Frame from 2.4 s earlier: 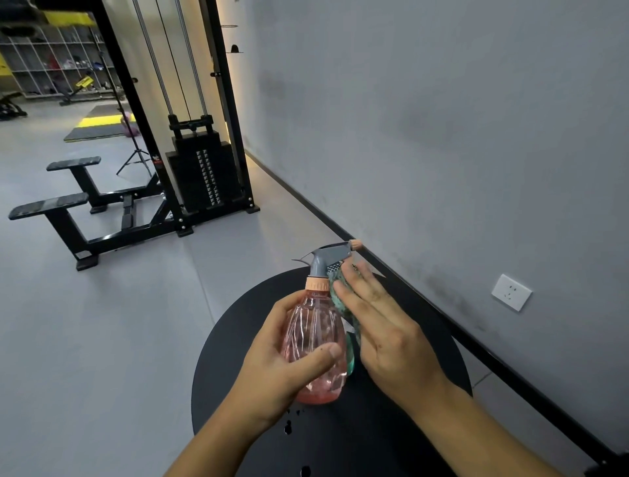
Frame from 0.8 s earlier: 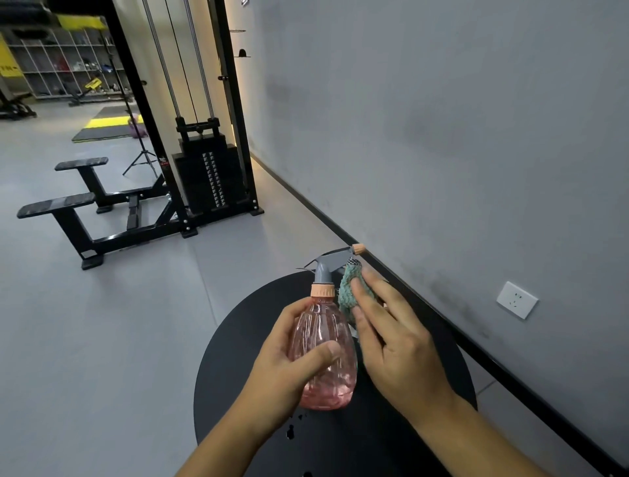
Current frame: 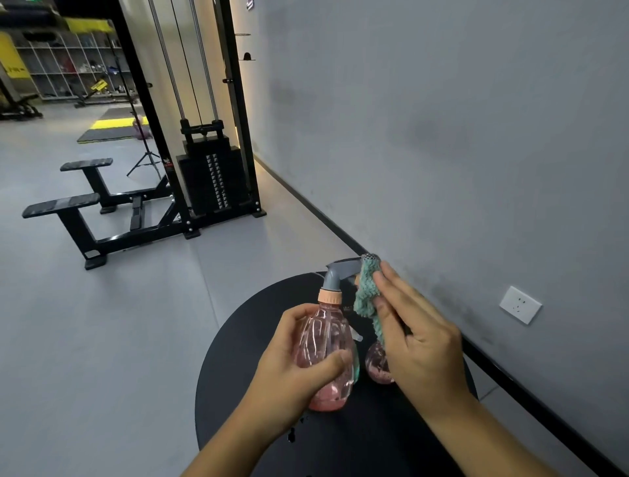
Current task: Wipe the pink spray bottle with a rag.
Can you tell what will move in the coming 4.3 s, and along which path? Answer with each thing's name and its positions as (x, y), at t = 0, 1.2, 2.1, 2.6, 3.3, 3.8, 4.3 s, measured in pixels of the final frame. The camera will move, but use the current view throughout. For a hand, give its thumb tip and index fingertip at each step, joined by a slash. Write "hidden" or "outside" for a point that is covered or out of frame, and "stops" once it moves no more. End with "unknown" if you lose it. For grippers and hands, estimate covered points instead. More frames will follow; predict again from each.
pink spray bottle with gray and peach head: (327, 344) (335, 355) (334, 355) (327, 350) (333, 354) (330, 353) (327, 348)
teal knitted rag: (368, 290) (364, 294) (365, 294) (387, 284) (371, 327) (367, 338) (351, 338)
left hand: (343, 362)/(325, 317) (351, 378)/(334, 326) (349, 378)/(333, 321) (318, 366)/(328, 315) (355, 371)/(335, 328) (351, 369)/(336, 326) (329, 357)/(335, 319)
right hand: (382, 305)/(383, 273) (383, 300)/(361, 268) (386, 300)/(362, 268) (409, 277)/(395, 251) (372, 286)/(360, 264) (362, 299)/(344, 281) (357, 314)/(339, 278)

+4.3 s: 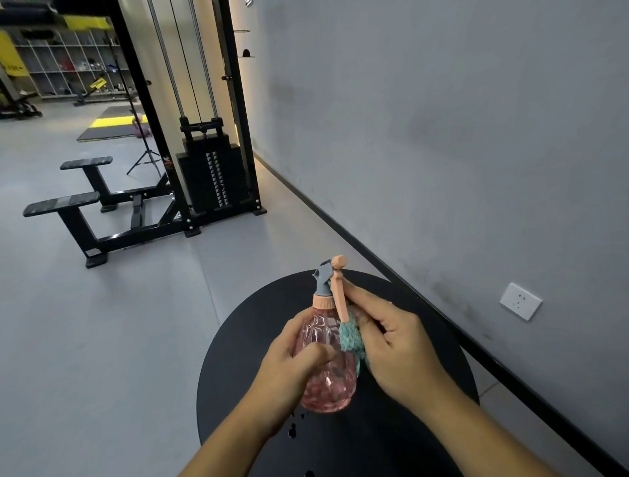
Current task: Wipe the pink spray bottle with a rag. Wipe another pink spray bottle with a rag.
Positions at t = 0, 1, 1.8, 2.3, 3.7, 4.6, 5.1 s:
pink spray bottle with gray and peach head: (327, 344) (322, 347) (329, 350) (328, 347) (282, 389) (278, 372) (279, 368)
teal knitted rag: (351, 333) (348, 317) (351, 314) (357, 323) (363, 326) (357, 339) (356, 337)
left hand: (329, 352)/(335, 315) (334, 333)/(337, 315) (338, 332)/(343, 315) (335, 348)/(334, 321) (277, 351)/(267, 351) (281, 360)/(256, 362) (295, 401)/(272, 416)
right hand: (356, 310)/(338, 274) (359, 317)/(345, 278) (362, 313)/(347, 278) (362, 310)/(344, 278) (372, 318)/(356, 298) (368, 329)/(356, 310) (368, 328)/(355, 308)

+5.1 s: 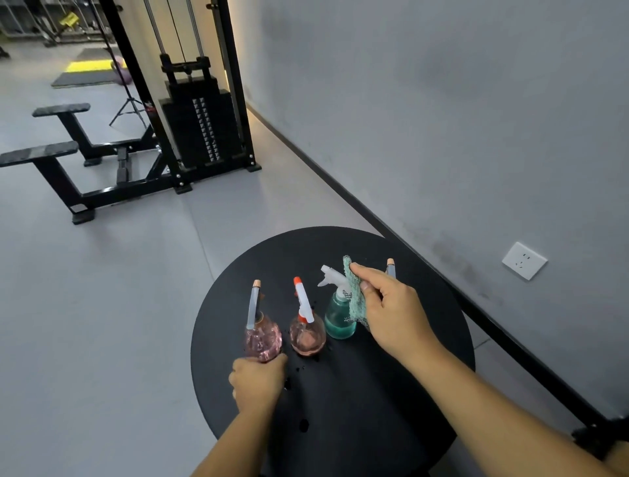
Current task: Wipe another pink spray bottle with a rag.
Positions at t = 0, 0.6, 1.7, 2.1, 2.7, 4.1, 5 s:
pink spray bottle with white and orange head: (307, 326) (308, 319) (309, 299) (314, 279) (312, 267) (320, 274) (319, 254)
teal knitted rag: (355, 293) (362, 287) (373, 282) (364, 269) (335, 285) (327, 281) (339, 270)
left hand: (289, 356)/(266, 370) (330, 343)/(299, 320) (321, 303)/(306, 281) (308, 263)/(314, 252) (298, 246)/(320, 242) (313, 251)/(333, 256) (292, 245)/(319, 233)
right hand: (368, 284)/(355, 263) (377, 280)/(361, 260) (388, 273)/(374, 250) (378, 264)/(363, 237) (346, 288)/(336, 247) (338, 288)/(330, 243) (340, 279)/(345, 231)

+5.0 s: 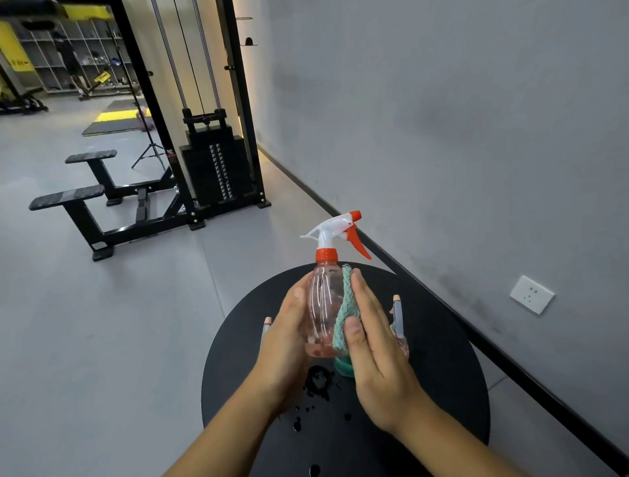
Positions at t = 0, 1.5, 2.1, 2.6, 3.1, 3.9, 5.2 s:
pink spray bottle with white and orange head: (327, 295) (320, 307) (315, 331) (314, 322) (316, 323) (317, 324) (311, 327)
teal knitted rag: (346, 311) (340, 321) (326, 333) (329, 328) (330, 330) (330, 334) (329, 340)
left hand: (303, 287)/(327, 275) (300, 290)/(318, 278) (310, 279)/(326, 299) (310, 273)/(324, 287) (312, 274)/(320, 282) (309, 274)/(322, 283) (317, 281)/(319, 296)
right hand: (347, 319)/(351, 274) (344, 329)/(342, 285) (330, 338)/(325, 297) (332, 336)/(330, 291) (333, 336)/(331, 292) (331, 341)/(335, 296) (333, 346)/(337, 300)

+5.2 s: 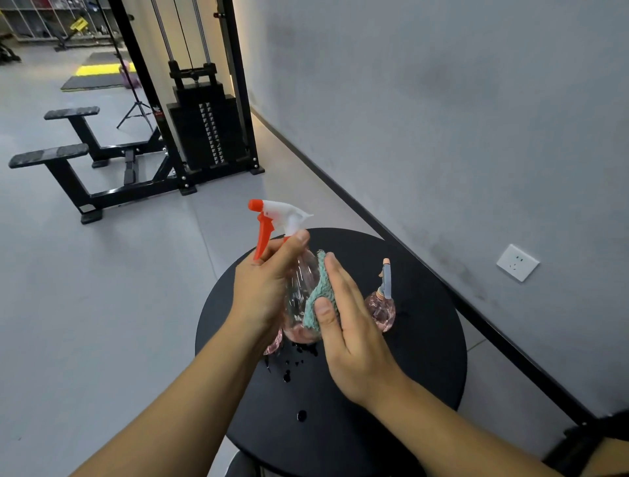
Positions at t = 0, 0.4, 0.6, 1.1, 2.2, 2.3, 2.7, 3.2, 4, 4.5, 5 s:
pink spray bottle with white and orange head: (300, 280) (302, 278) (304, 277) (298, 275) (304, 273) (307, 274) (312, 277) (306, 274) (308, 276) (304, 269) (305, 284)
teal knitted rag: (317, 293) (319, 295) (322, 289) (319, 296) (323, 284) (326, 283) (331, 279) (327, 285) (328, 284) (327, 289) (328, 291)
left hand: (307, 236)/(309, 251) (307, 234)/(315, 247) (306, 233)/(317, 246) (292, 225)/(308, 239) (304, 227)/(317, 246) (309, 232)/(321, 246) (310, 235)/(324, 249) (316, 233)/(316, 241) (300, 235)/(303, 234) (306, 233)/(301, 233) (305, 241)/(312, 244)
right hand: (321, 299)/(326, 256) (322, 298)/(329, 256) (324, 295)/(331, 253) (320, 301)/(329, 257) (324, 286)/(327, 247) (328, 284)/(330, 247) (334, 281)/(332, 245) (329, 290)/(331, 250) (332, 287)/(332, 248) (330, 288)/(332, 250) (334, 282)/(327, 256)

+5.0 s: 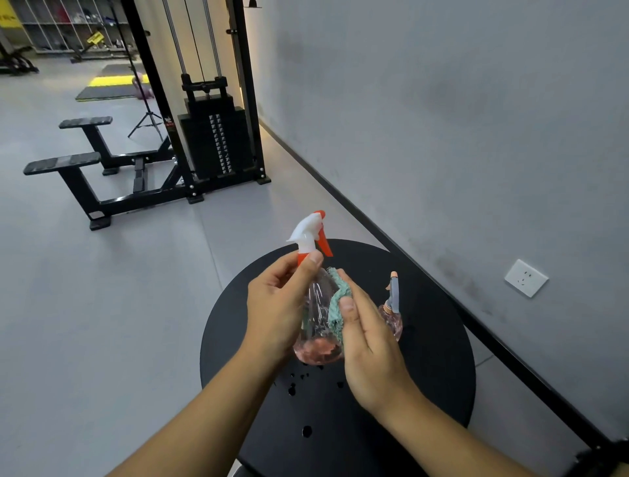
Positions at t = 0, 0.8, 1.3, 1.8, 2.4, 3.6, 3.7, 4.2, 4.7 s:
pink spray bottle with white and orange head: (316, 298) (322, 334) (322, 327) (337, 330) (353, 306) (338, 311) (336, 312) (339, 326) (340, 327)
teal knitted rag: (338, 305) (346, 296) (351, 303) (363, 287) (382, 272) (398, 269) (401, 264) (357, 276) (359, 274)
left hand: (317, 255)/(323, 257) (322, 279)/(339, 288) (327, 271)/(341, 277) (342, 279)/(333, 284) (372, 326)/(348, 259) (352, 321)/(339, 261) (350, 324)/(338, 262) (355, 340)/(343, 279) (356, 342)/(343, 282)
right hand: (345, 296)/(337, 269) (361, 277)/(339, 268) (357, 278)/(339, 281) (367, 273)/(357, 266) (392, 257)/(380, 245) (423, 242)/(407, 234) (427, 238)/(411, 230) (368, 269)/(358, 247) (370, 267)/(361, 241)

